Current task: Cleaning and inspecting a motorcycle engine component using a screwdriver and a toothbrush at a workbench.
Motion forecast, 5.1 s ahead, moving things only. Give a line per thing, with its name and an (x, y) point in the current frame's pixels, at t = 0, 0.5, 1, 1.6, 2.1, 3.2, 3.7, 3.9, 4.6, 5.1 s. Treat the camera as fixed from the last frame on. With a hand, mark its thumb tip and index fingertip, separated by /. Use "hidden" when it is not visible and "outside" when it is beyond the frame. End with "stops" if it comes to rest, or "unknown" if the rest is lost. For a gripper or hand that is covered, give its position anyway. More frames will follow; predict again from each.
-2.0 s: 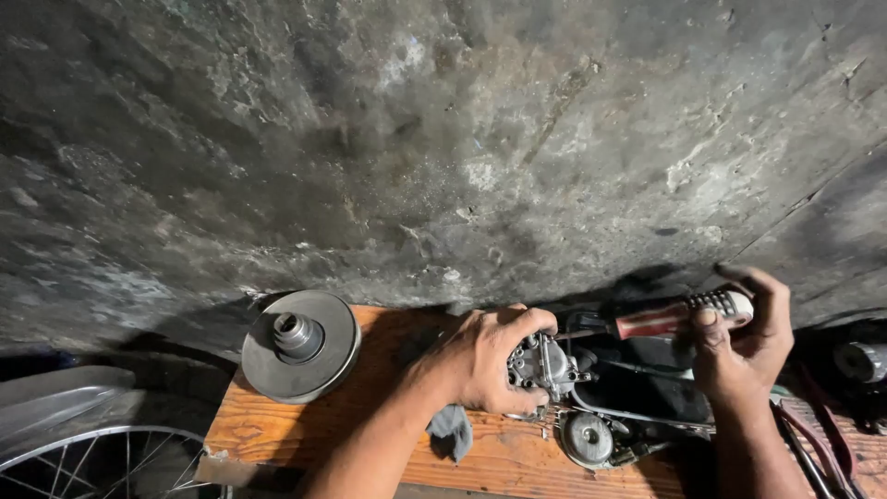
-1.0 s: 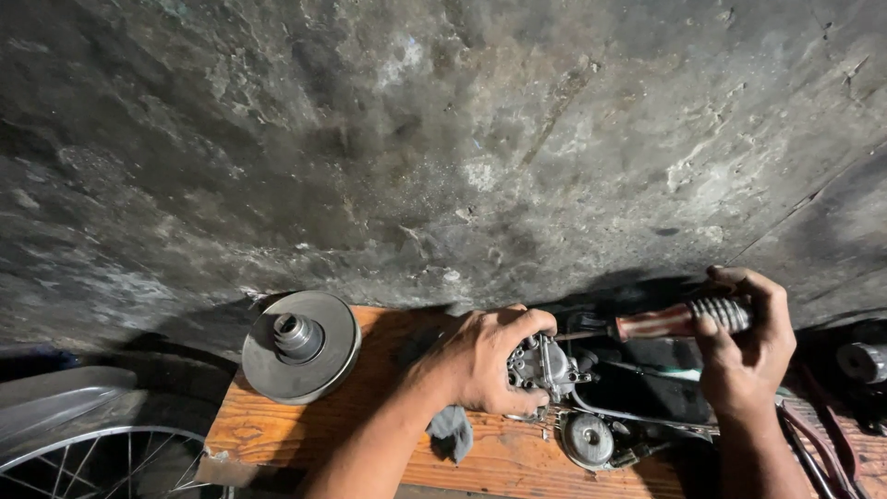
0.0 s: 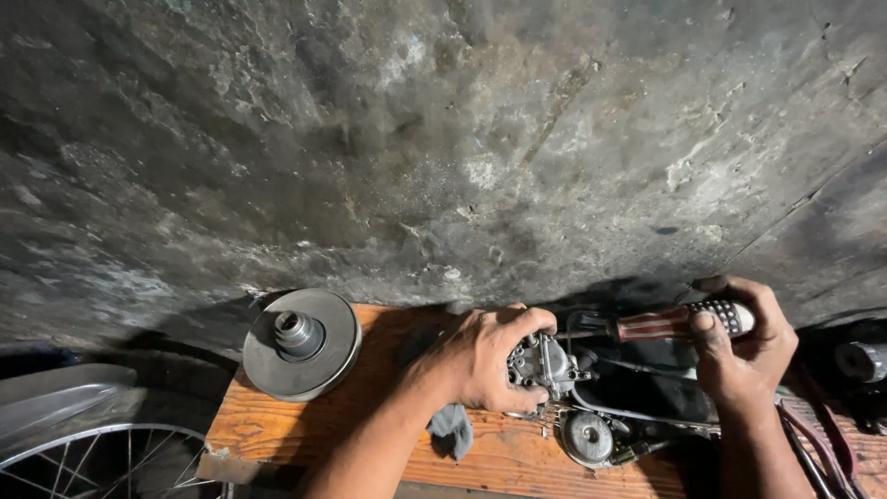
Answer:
right hand: (703, 310)/(714, 289) (699, 309)/(706, 285) (700, 314)/(718, 279) (700, 310)/(709, 279) (697, 325)/(715, 278) (714, 326)/(726, 268) (700, 305)/(710, 286) (705, 322)/(716, 275) (702, 331)/(721, 280) (695, 315)/(710, 277)

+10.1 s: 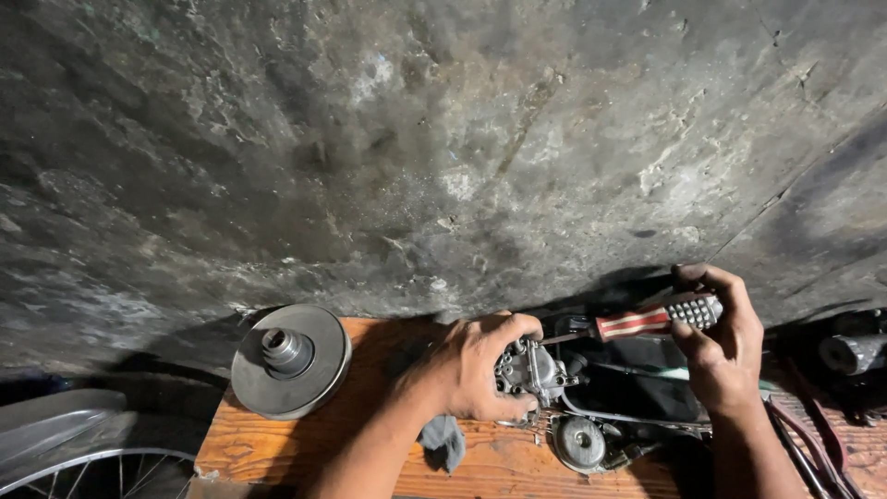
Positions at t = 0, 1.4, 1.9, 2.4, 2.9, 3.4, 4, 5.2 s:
screwdriver with stars-and-stripes handle: (635, 322) (636, 324) (632, 322) (633, 324) (632, 322) (633, 323) (632, 323) (668, 353)
right hand: (678, 323)/(692, 273) (674, 321)/(692, 278) (675, 316)/(686, 270) (672, 316)/(682, 277) (662, 314)/(683, 276) (662, 313)/(681, 284) (662, 313)/(683, 286) (711, 323)/(740, 293)

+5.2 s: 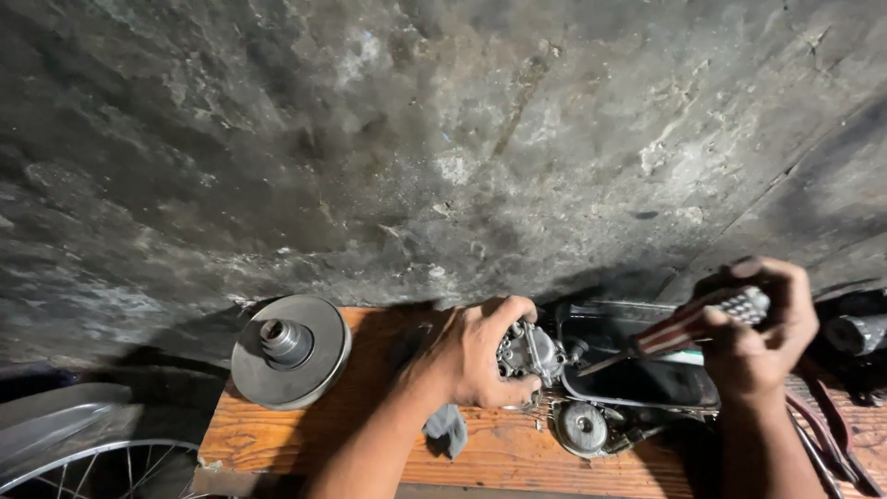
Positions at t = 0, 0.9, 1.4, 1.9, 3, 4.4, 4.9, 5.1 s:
screwdriver with stars-and-stripes handle: (671, 337) (649, 331) (652, 333) (644, 327) (646, 326) (643, 331) stops
right hand: (714, 306)/(744, 274) (680, 306)/(702, 272) (683, 307)/(705, 282) (664, 295)/(686, 275) (684, 316)/(684, 276) (669, 304)/(668, 273) (691, 321)/(677, 278) (678, 302)/(674, 283)

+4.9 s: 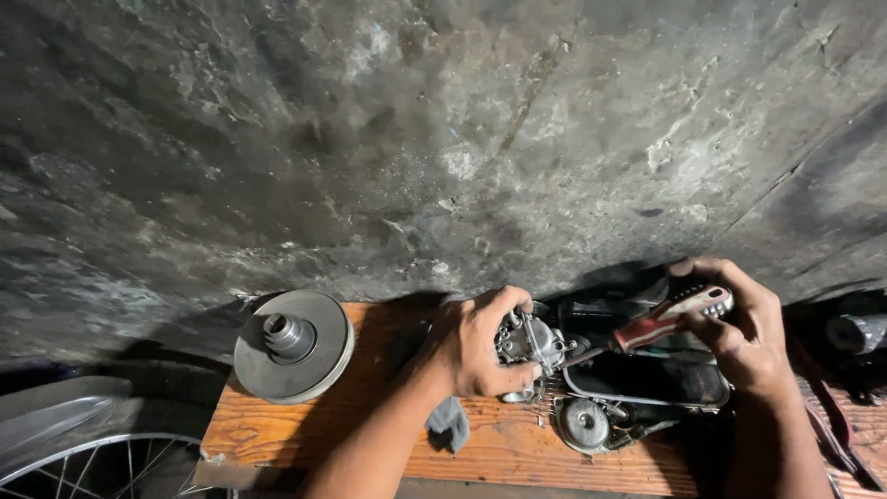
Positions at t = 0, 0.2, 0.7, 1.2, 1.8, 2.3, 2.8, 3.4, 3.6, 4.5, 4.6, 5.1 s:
right hand: (695, 318)/(680, 275) (682, 300)/(677, 281) (688, 317)/(678, 273) (691, 316)/(680, 268) (699, 323)/(683, 277) (688, 309)/(676, 283) (675, 305)/(676, 278) (672, 306)/(676, 279) (676, 307)/(673, 290) (689, 324)/(680, 285) (679, 312)/(677, 284) (694, 323)/(684, 285)

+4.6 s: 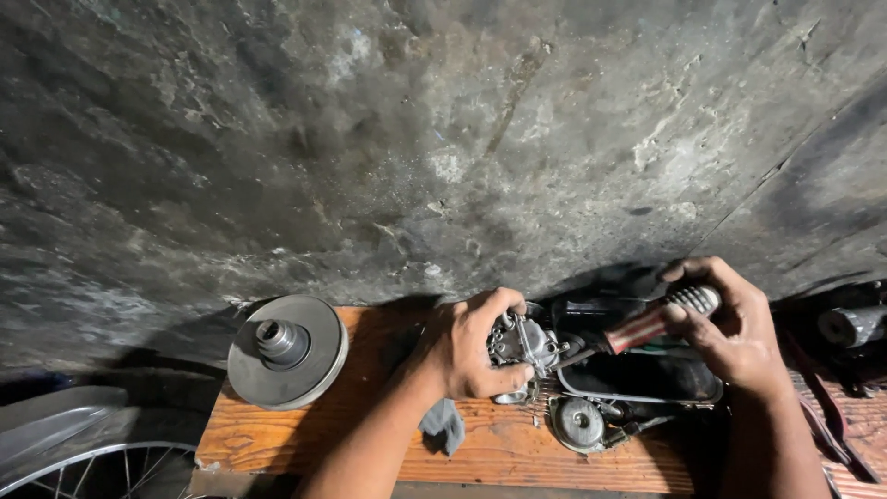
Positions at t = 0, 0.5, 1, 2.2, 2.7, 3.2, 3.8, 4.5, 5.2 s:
right hand: (672, 309)/(669, 281) (685, 320)/(675, 282) (679, 313)/(668, 279) (668, 305)/(671, 280) (678, 317)/(677, 273) (676, 307)/(667, 275) (673, 306)/(669, 284) (664, 298)/(669, 300) (673, 308)/(669, 291)

